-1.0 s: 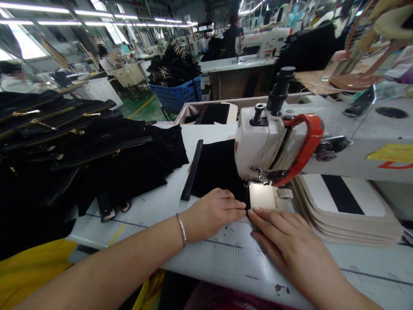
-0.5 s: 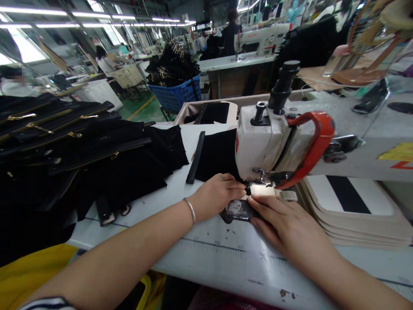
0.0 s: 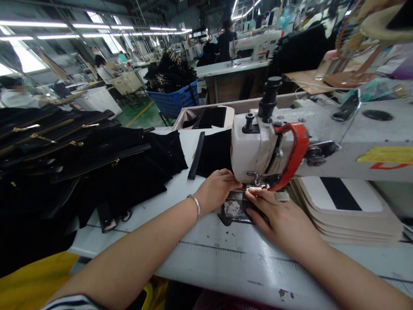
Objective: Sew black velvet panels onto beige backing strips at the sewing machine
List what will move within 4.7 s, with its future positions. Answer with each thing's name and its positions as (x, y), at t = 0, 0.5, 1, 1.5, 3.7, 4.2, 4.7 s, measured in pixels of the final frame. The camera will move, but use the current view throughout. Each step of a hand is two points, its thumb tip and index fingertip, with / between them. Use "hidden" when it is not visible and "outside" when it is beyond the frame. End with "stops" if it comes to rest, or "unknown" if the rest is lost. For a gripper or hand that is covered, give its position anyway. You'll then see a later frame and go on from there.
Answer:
beige backing strip: (341, 195) (341, 195) (341, 195) (350, 196) (261, 270) (256, 260) (254, 250)

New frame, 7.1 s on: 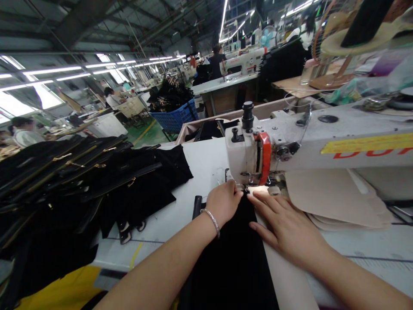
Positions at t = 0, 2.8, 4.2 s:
beige backing strip: (284, 271) (268, 222) (259, 193)
black velvet zipper panel: (232, 263) (221, 212) (216, 166)
left hand: (240, 192)/(236, 192) (252, 279)/(262, 277) (242, 198)/(247, 199)
right hand: (254, 225)/(251, 197) (288, 296)/(267, 268) (260, 217)/(252, 200)

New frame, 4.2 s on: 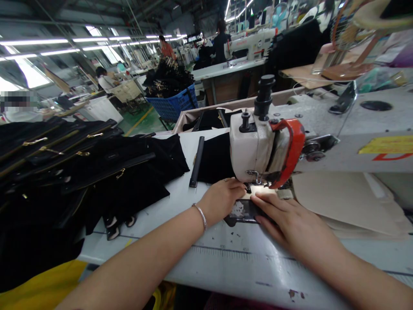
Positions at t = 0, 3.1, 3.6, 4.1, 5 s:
beige backing strip: (342, 200) (261, 251) (257, 248) (256, 232) (260, 254)
left hand: (243, 197)/(247, 198) (248, 209)/(255, 199) (247, 205)/(255, 196) (131, 197)/(137, 184) unknown

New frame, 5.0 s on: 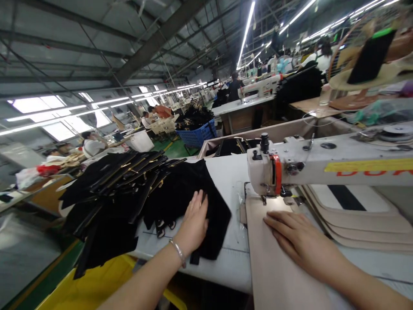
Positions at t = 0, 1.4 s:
beige backing strip: (281, 258) (305, 278)
right hand: (278, 236)/(266, 220) (274, 234)/(269, 210)

